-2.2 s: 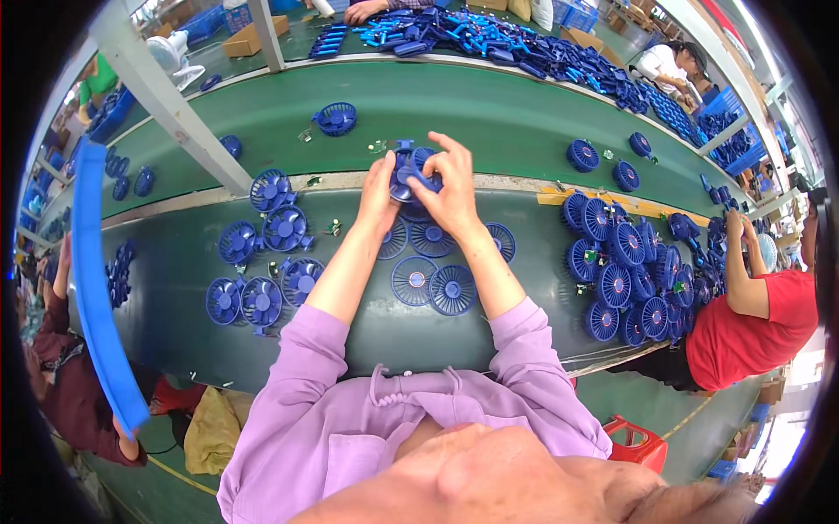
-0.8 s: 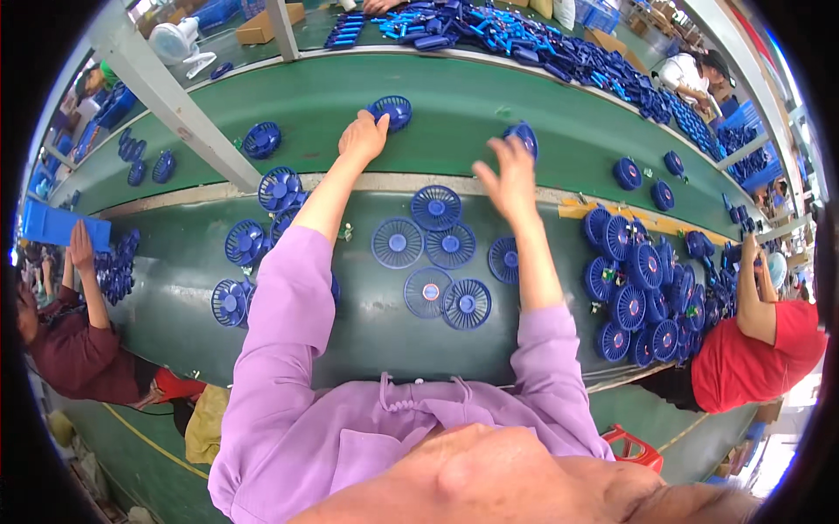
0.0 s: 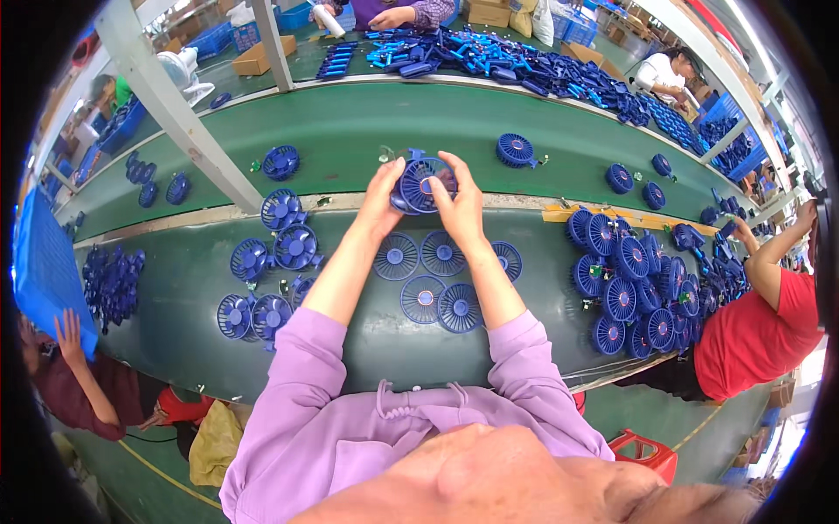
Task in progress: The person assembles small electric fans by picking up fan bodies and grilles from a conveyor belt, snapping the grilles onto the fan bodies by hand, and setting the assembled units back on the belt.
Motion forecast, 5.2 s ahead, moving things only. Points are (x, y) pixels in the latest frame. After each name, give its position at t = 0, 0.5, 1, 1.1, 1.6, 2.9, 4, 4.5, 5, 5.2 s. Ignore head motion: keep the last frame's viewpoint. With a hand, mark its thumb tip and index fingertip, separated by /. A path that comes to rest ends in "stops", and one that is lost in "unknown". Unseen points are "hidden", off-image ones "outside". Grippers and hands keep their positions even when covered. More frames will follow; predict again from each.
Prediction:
blue fan body: (414, 183) (406, 209) (423, 178) (441, 171) (545, 159) stops
blue fan body: (279, 162) (279, 162) (279, 162) (279, 162) (317, 159) (354, 225) (474, 173) stops
blue fan body: (281, 210) (281, 210) (281, 210) (281, 210) (281, 210) (281, 210) (289, 179) (362, 225) (378, 244) (374, 245)
round blue fan grille: (427, 185) (410, 197) hidden hidden hidden hidden hidden hidden hidden hidden
round blue fan grille: (395, 255) (395, 255) (395, 255) (395, 255) (393, 254) (381, 211) hidden hidden hidden hidden
round blue fan grille: (443, 253) (443, 253) (443, 253) (443, 253) (443, 253) (443, 253) (433, 253) (403, 225) (386, 244) (382, 244)
left hand: (394, 158)/(409, 158) (376, 185)/(386, 167) (398, 167)/(385, 149) (359, 155)/(351, 137) (309, 158)/(300, 154) (368, 212)/(365, 192) (277, 176)/(275, 173) (344, 210)/(362, 198) (358, 221)/(383, 215) (352, 223)/(373, 215)
right hand: (433, 181)/(441, 156) (398, 225)/(410, 168) (433, 173)/(448, 148) (444, 172)/(467, 142) (396, 281)/(379, 238) (386, 233)/(384, 184) (434, 263)/(428, 222) (430, 205)/(414, 174) (394, 230)/(387, 210) (381, 248)/(378, 212)

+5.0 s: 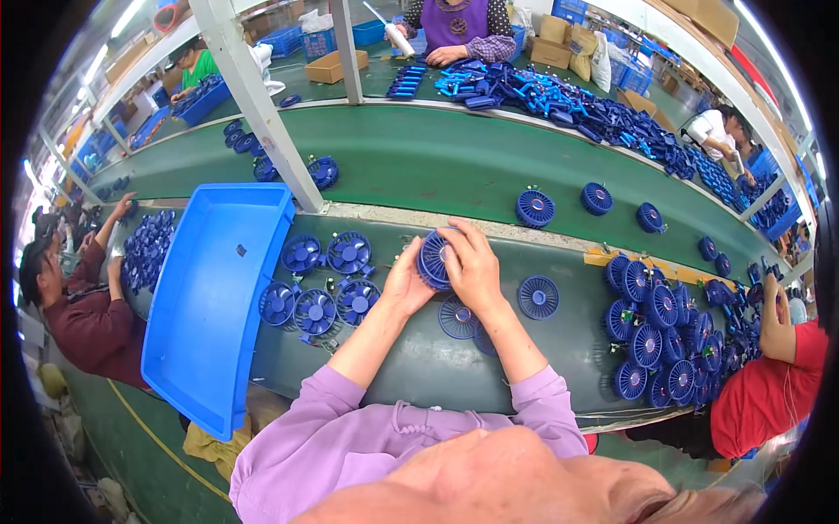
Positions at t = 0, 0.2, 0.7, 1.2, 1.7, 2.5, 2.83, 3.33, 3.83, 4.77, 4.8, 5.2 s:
blue fan body: (433, 259) (429, 259) (427, 254) (430, 254) (453, 221) (581, 197) stops
blue fan body: (323, 172) (323, 172) (323, 172) (323, 172) (323, 172) (399, 186) (461, 216) (463, 250) (464, 235) (548, 194) stops
blue fan body: hidden hidden hidden hidden hidden (342, 170) (342, 170) (342, 170) (342, 170) (396, 183) (411, 185) (447, 244)
round blue fan grille: (537, 297) (537, 297) (537, 297) (537, 297) (537, 297) (545, 274) (506, 234) (462, 249) (466, 235) hidden hidden hidden
round blue fan grille: (460, 316) (460, 316) (460, 316) (460, 316) (460, 316) (460, 316) (460, 316) (460, 316) (460, 316) (467, 250) (477, 245) (469, 232)
left hand: (415, 237)/(439, 235) (409, 238)/(430, 234) (408, 241)/(415, 223) (438, 259)/(424, 230) (466, 231)/(449, 189) (374, 174)/(370, 173) (439, 192)/(451, 195) (429, 218)/(451, 217) (442, 212)/(445, 196) (374, 170)/(374, 168) (388, 172)/(391, 169) (429, 220)/(448, 216)
right hand: (448, 250)/(444, 230) (433, 264)/(436, 231) (429, 278)/(440, 226) (445, 253)/(436, 231) (471, 213)/(470, 200) (530, 280)/(534, 260) (504, 227)/(501, 213) (442, 267)/(461, 219) (453, 241)/(465, 212) (483, 248)/(467, 230) (493, 237)/(477, 221) (471, 243)/(468, 215)

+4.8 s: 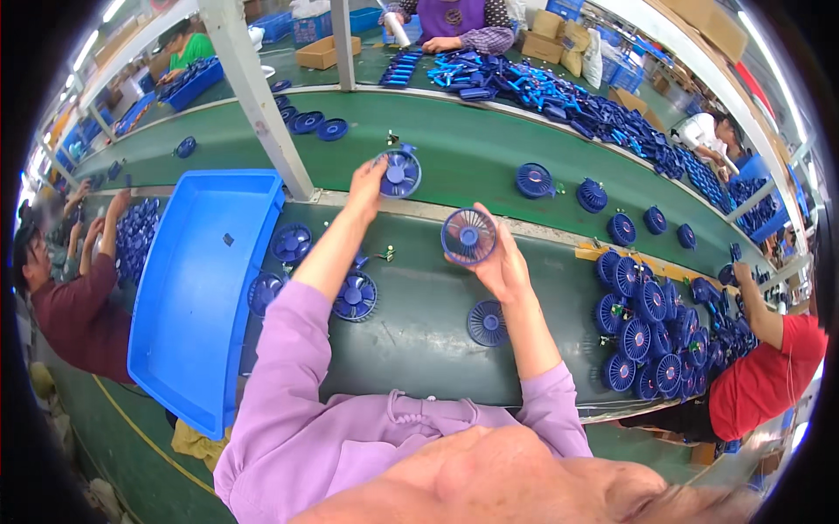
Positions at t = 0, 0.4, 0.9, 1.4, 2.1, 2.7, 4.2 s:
blue fan body: (397, 173) (440, 237) (428, 252) (429, 240) (585, 186) stops
blue fan body: (334, 243) (334, 243) (334, 243) (334, 243) (337, 249) (384, 225) (403, 261)
round blue fan grille: (468, 236) (462, 223) (428, 248) hidden hidden hidden hidden
round blue fan grille: (489, 322) (489, 322) (489, 322) (489, 322) (489, 322) (446, 246) (410, 260)
left hand: (372, 159)/(375, 156) (418, 210)/(437, 205) (402, 223)/(423, 219) (435, 248)/(431, 225) (348, 238)/(358, 226) (360, 212)/(366, 206) (373, 235)/(405, 233)
right hand: (485, 228)/(466, 211) (463, 234)/(461, 206) (413, 269)/(426, 221) (458, 229)/(425, 217) (488, 313)/(485, 272) (470, 230)/(447, 207) (405, 258)/(409, 220)

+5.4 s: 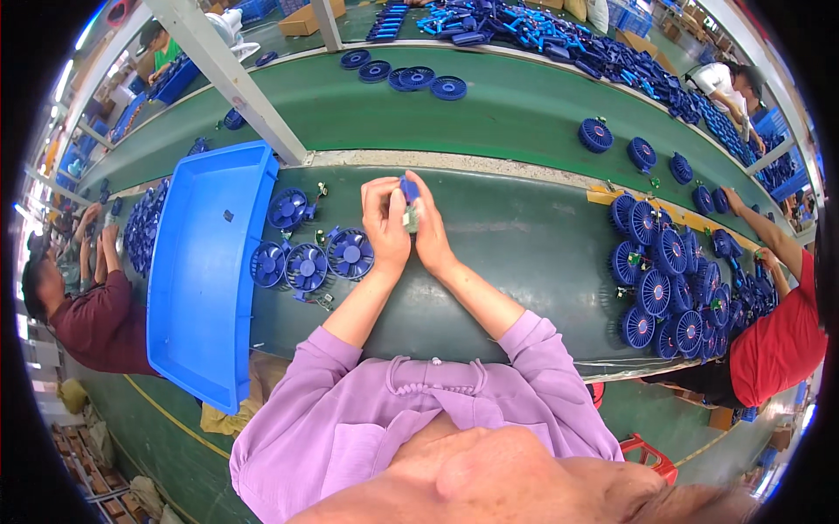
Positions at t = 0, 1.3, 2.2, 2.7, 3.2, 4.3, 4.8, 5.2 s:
blue fan body: (409, 200) (642, 170) stops
blue fan body: hidden (269, 98) (269, 98) (269, 98) (269, 98) (328, 90) (339, 99) (415, 134)
round blue fan grille: (448, 88) (465, 64) (404, 45) (403, 59) (398, 184) (438, 163) (427, 158) (450, 147)
round blue fan grille: (417, 77) (417, 77) (388, 46) (393, 59) (405, 189) (427, 218) stops
round blue fan grille: (402, 80) (402, 80) (376, 48) (380, 57) hidden hidden hidden hidden
round blue fan grille: (375, 71) (375, 71) (357, 48) (361, 54) hidden hidden hidden hidden
round blue fan grille: (355, 59) (355, 59) (355, 59) (375, 58) hidden (411, 207) stops
left hand: (398, 192)/(399, 189) (457, 244)/(458, 241) (459, 253)/(458, 247) (459, 257)/(460, 249) (413, 216)/(404, 199) (324, 103)/(321, 110) (330, 99)/(323, 101) (404, 113)/(418, 117)
right hand: (415, 201)/(412, 173) (455, 72)/(475, 57) (402, 61)/(415, 33) (403, 78)/(409, 49) (432, 218)/(414, 171) (452, 172)/(450, 166) (440, 161)/(444, 139) (455, 152)/(466, 123)

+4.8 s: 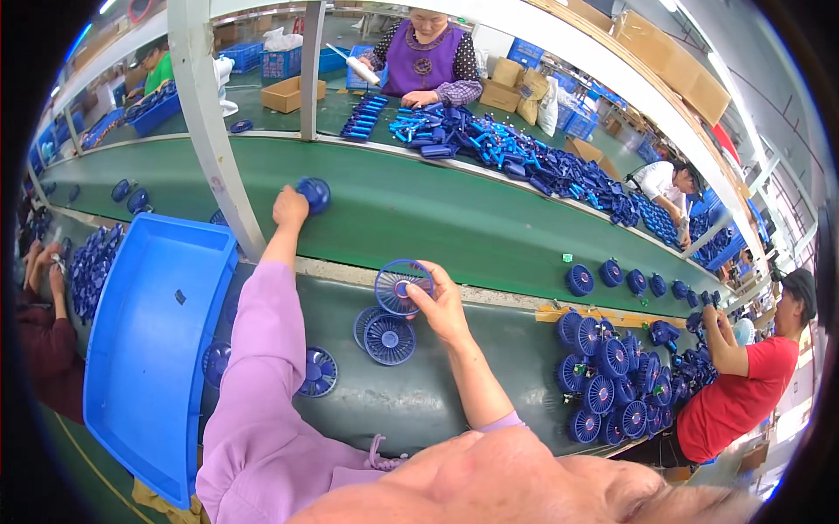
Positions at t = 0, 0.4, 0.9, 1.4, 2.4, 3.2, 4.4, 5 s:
blue fan body: (312, 196) (385, 254) (366, 295) (375, 301) (366, 271) (554, 280) stops
blue fan body: hidden hidden (280, 230) (280, 230) (280, 230) (306, 231) (384, 318) (521, 270)
round blue fan grille: (404, 287) (421, 275) (380, 300) (392, 309) hidden hidden hidden hidden
round blue fan grille: (389, 338) (389, 338) (389, 338) hidden hidden (382, 332) (373, 310) hidden
left hand: (301, 192)/(294, 193) (376, 228)/(388, 233) (348, 275)/(370, 267) (403, 320)/(387, 287) (396, 289)/(387, 258) (300, 216)/(294, 207) (329, 282)/(352, 274) (420, 302)/(412, 269)
right hand: (410, 286)/(414, 263) (424, 278)/(436, 248) (373, 325)/(384, 268) (417, 287)/(372, 277) (403, 306)/(402, 262) (383, 363)/(372, 311) (351, 343)/(367, 277) (460, 256)/(483, 237)

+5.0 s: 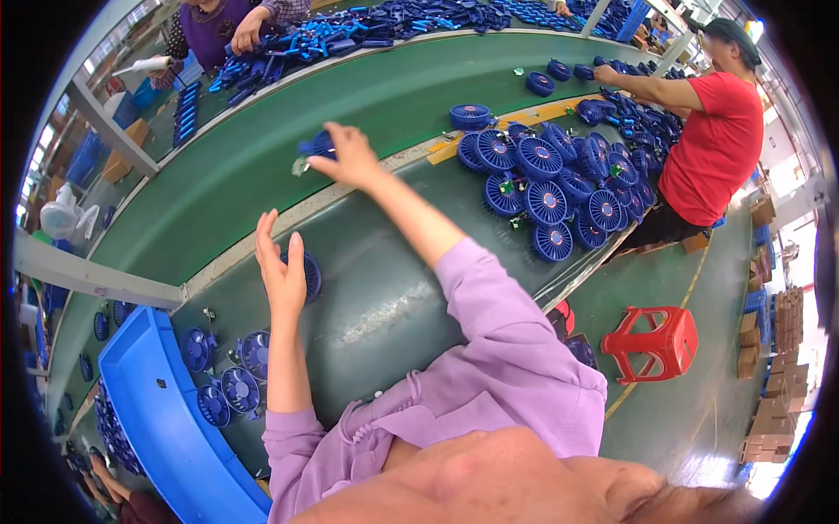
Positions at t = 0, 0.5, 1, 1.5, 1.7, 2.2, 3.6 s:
blue fan body: (471, 117) (439, 105) (362, 142) stops
blue fan body: (323, 147) (307, 173) stops
blue fan body: (197, 348) (197, 348) (203, 346) (198, 305) (230, 293) (222, 318) (330, 154)
blue fan body: (258, 354) (258, 354) (258, 354) (258, 354) (258, 354) hidden (256, 333)
round blue fan grille: (303, 276) (303, 276) (303, 276) (253, 268) (244, 277) (239, 300) hidden
round blue fan grille: hidden hidden hidden (284, 292) (284, 292) (284, 292) (270, 272)
left hand: (291, 237)/(267, 215) (223, 333)/(213, 319) (196, 337)/(188, 319) (181, 304)/(175, 300) (205, 295)/(214, 279) (205, 312)/(217, 282) (246, 315)/(239, 309)
right hand: (311, 164)/(323, 131) (438, 114)/(441, 91) (322, 292)/(280, 263) (253, 279)/(243, 263) (241, 280)/(226, 247) (245, 340)/(216, 277) (276, 270)/(269, 259)

